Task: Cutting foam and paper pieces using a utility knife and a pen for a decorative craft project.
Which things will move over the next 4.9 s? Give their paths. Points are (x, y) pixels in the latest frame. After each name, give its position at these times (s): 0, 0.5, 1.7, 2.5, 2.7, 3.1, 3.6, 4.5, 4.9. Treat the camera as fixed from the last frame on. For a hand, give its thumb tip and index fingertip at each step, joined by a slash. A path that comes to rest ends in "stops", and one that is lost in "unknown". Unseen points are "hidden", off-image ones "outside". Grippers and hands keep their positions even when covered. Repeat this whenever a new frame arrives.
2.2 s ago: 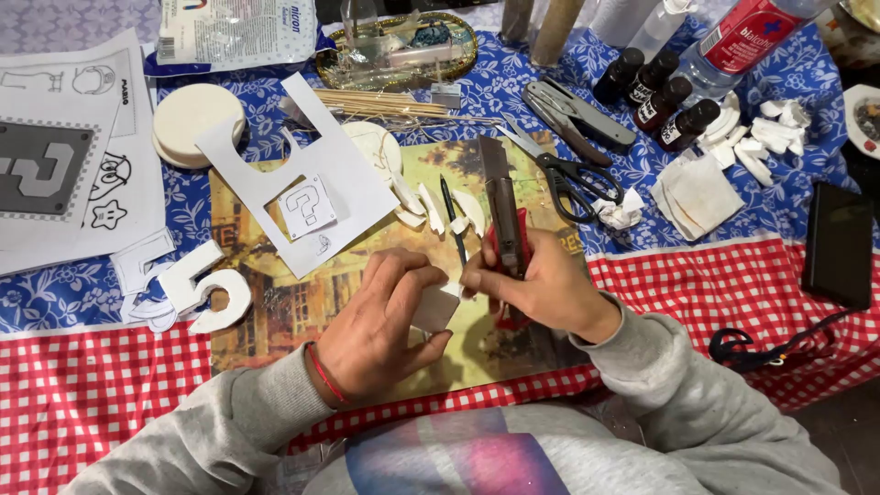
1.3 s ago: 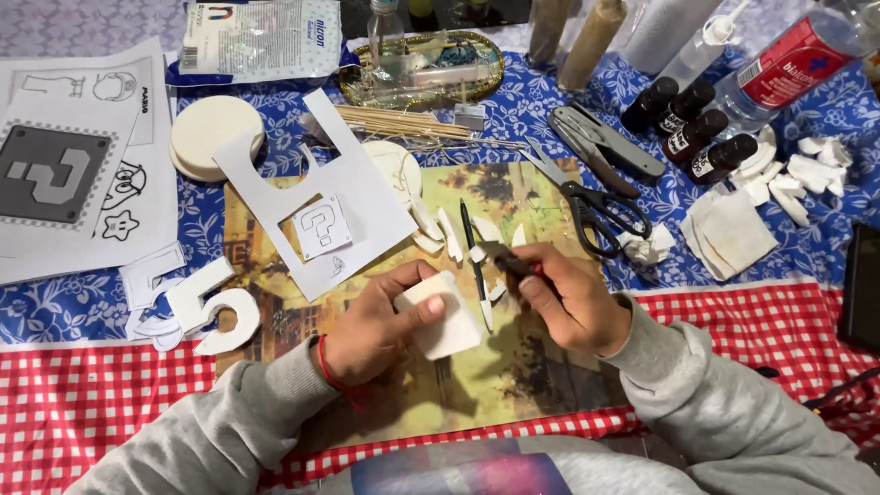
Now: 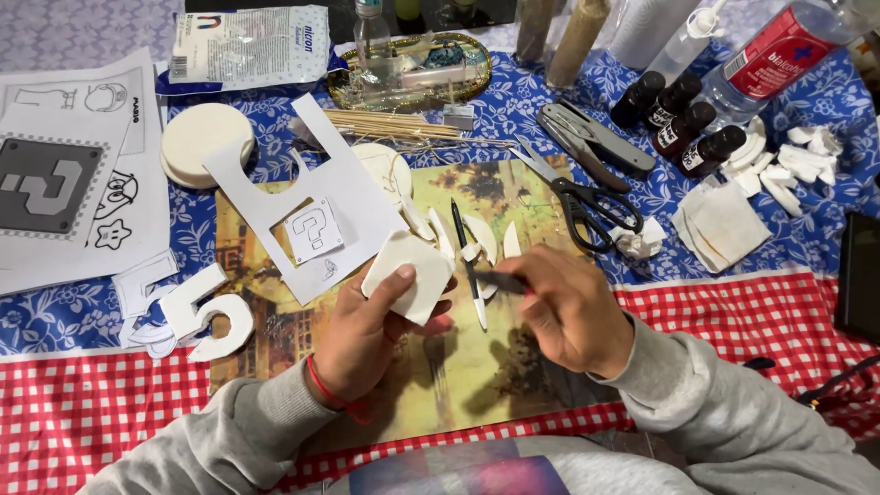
red utility knife: (520, 286) (499, 291) (498, 290) (501, 285) (502, 284) (503, 282) (520, 254) (516, 279) (504, 295)
square white foam piece: (408, 276) (411, 280) (418, 288) (419, 288) (421, 289) (420, 289) (418, 289) (439, 312) (435, 315)
left hand: (405, 271)/(426, 250) (408, 278)/(428, 265) (410, 286)/(431, 265) (413, 289)/(433, 269) (414, 289)/(433, 269) (414, 290)/(433, 270) (412, 290)/(431, 274) (443, 311)/(447, 294) (443, 313)/(445, 295)
right hand: (519, 300)/(501, 277) (484, 306)/(497, 277) (476, 304)/(500, 287) (480, 299)/(504, 283) (482, 299)/(506, 283) (481, 295)/(501, 278) (502, 263)/(527, 258) (493, 312)/(504, 258) (483, 306)/(511, 292)

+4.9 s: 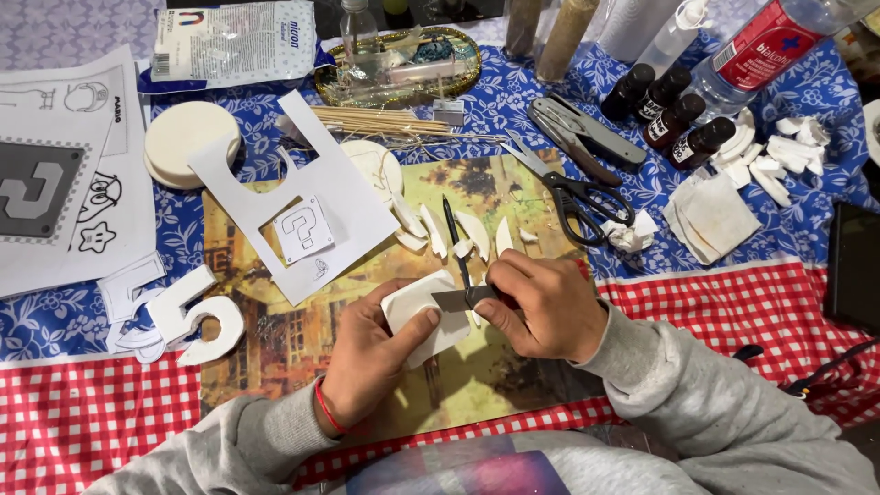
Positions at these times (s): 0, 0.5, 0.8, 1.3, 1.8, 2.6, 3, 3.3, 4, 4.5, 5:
square white foam piece: (426, 316) (428, 323) (429, 322) (428, 322) (428, 324) (441, 319) (422, 297) (425, 306) (427, 310) stops
left hand: (434, 314)/(437, 296) (437, 321)/(440, 305) (437, 320)/(440, 304) (435, 318)/(438, 302) (436, 321)/(440, 308) (447, 330)/(438, 310) (422, 298)/(423, 277) (429, 307)/(428, 284) (433, 313)/(435, 289) stops
right hand: (474, 306)/(502, 291) (473, 311)/(501, 290) (471, 307)/(503, 289) (467, 303)/(500, 287) (465, 303)/(497, 287) (467, 312)/(470, 295) (467, 324)/(487, 279) (471, 308)/(509, 295) (470, 306)/(501, 288) (471, 299)/(502, 286) (467, 299)/(495, 285)

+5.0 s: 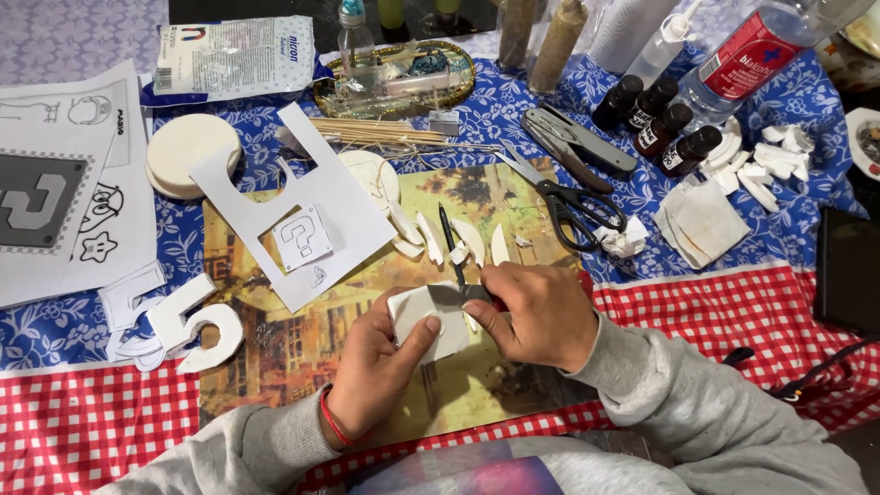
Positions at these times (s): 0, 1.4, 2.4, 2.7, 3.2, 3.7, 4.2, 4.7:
red utility knife: (491, 293) (511, 269) (501, 322) (513, 316) (497, 298) (489, 304) (490, 302) (494, 294)
right hand: (464, 306)/(492, 291) (485, 277)/(516, 271) (474, 305)/(477, 294) (500, 310)/(506, 300) (479, 314)/(499, 297) (465, 320)/(496, 302) (465, 321)/(497, 304) (469, 311)/(505, 297)

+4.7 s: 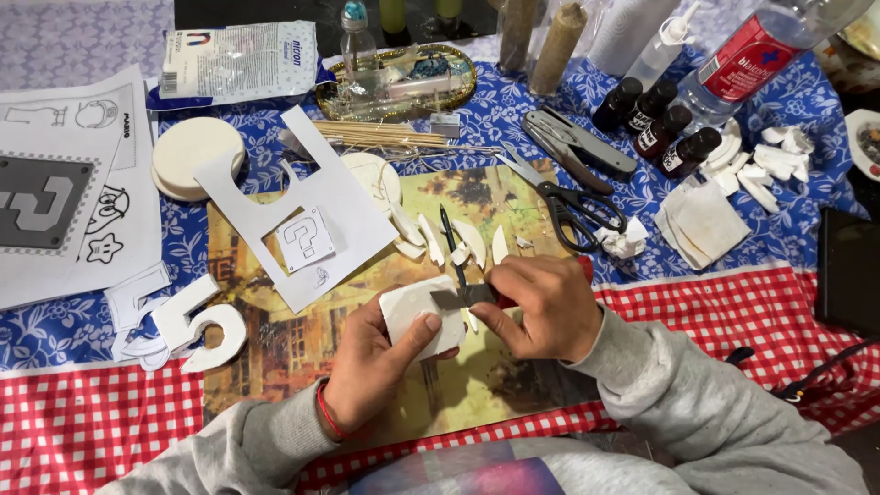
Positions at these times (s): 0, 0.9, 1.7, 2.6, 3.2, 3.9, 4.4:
red utility knife: (495, 293) (496, 294) (496, 309) (495, 297) (526, 309) (559, 282) (543, 279)
square white foam piece: (422, 318) (426, 321) (420, 316) (429, 305) (444, 304) (455, 298) (450, 292)
left hand: (432, 321)/(438, 299) (435, 324)/(442, 305) (430, 322)/(433, 303) (436, 325)/(442, 292) (425, 334)/(433, 301) (438, 376)/(417, 310) (428, 345)/(433, 326)
right hand: (471, 310)/(506, 296) (472, 309)/(507, 295) (476, 324)/(499, 305) (455, 325)/(460, 285) (478, 317)/(476, 294) (507, 303)/(504, 287) (518, 279)/(482, 263)

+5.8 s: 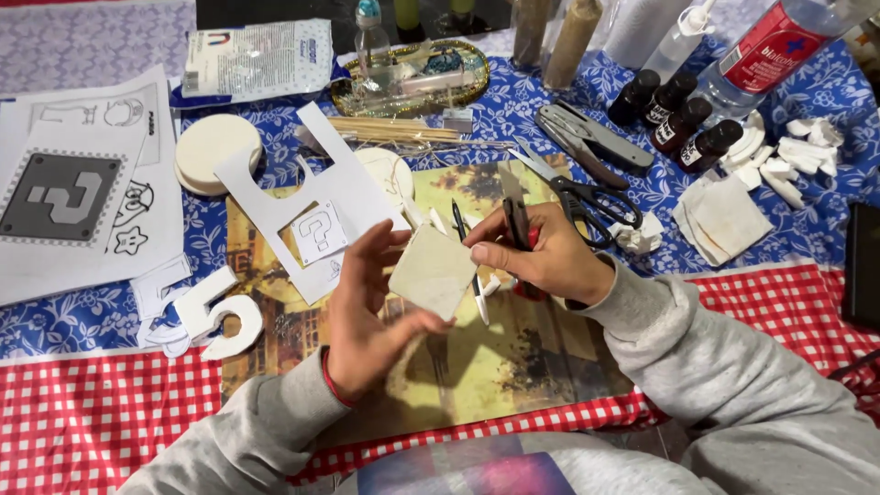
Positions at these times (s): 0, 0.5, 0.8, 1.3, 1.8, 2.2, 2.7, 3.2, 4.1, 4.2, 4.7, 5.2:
red utility knife: (520, 231) (506, 247) (485, 262) (514, 263) (531, 254) (535, 217) (544, 193) (548, 192) (547, 194) (549, 196) (524, 305) (501, 334)
square white foam piece: (433, 271) (420, 290) (420, 292) (380, 248) (357, 285) (330, 286) stops
round white foam disc with traced outline: (386, 176) (386, 176) (386, 176) (386, 176) (386, 176) (386, 176) (386, 176) (386, 176) (406, 149) (418, 172) (422, 288) (426, 292)
thin piece of twine: (432, 151) (432, 151) (432, 151) (432, 151) (432, 151) (432, 151) (443, 149) (441, 127) (449, 145) stops
left hand: (444, 322)/(388, 224) (425, 290)/(411, 273) (421, 291)/(401, 272) (379, 246)/(357, 232) (363, 278)/(352, 260) (378, 176)/(373, 155) (416, 169)/(403, 153) (393, 130)/(397, 115) (407, 160)/(396, 126) (409, 181)/(395, 147) (425, 282)/(410, 259) (442, 300)/(430, 273)
right hand: (477, 255)/(471, 248) (497, 233)/(488, 253) (485, 254)/(482, 277) (496, 225)/(492, 255) (507, 212)/(506, 239) (498, 228)/(515, 224) (512, 205)/(529, 201) (513, 206)/(529, 203) (518, 211)/(532, 205) (524, 210)/(538, 198) (507, 335)/(513, 307) (502, 367)/(500, 297)

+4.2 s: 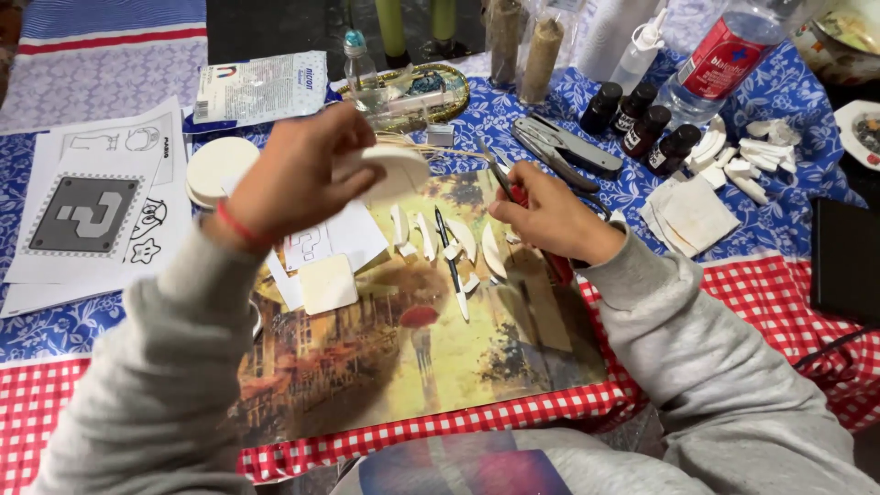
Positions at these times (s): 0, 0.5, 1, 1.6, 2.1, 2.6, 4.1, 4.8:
red utility knife: (516, 194) (490, 291) (461, 313) (452, 306) (451, 301) (451, 302) (448, 311) (451, 321)
round white foam disc with traced outline: (390, 172) (399, 279) (404, 284) (409, 282) (409, 280) (409, 283) (406, 275) (391, 270)
left hand: (381, 178)/(368, 149) (400, 272)/(387, 251) (416, 289)/(406, 265) (416, 290)/(407, 264) (415, 289)/(408, 267) (413, 286)/(408, 263) (417, 284)/(403, 259) (406, 271)/(390, 251)
right hand: (492, 207)/(507, 197) (473, 318)/(481, 294) (464, 343)/(460, 278) (466, 340)/(456, 285) (473, 340)/(457, 284) (474, 341)/(456, 281) (462, 338)/(450, 290) (470, 350)/(456, 305)

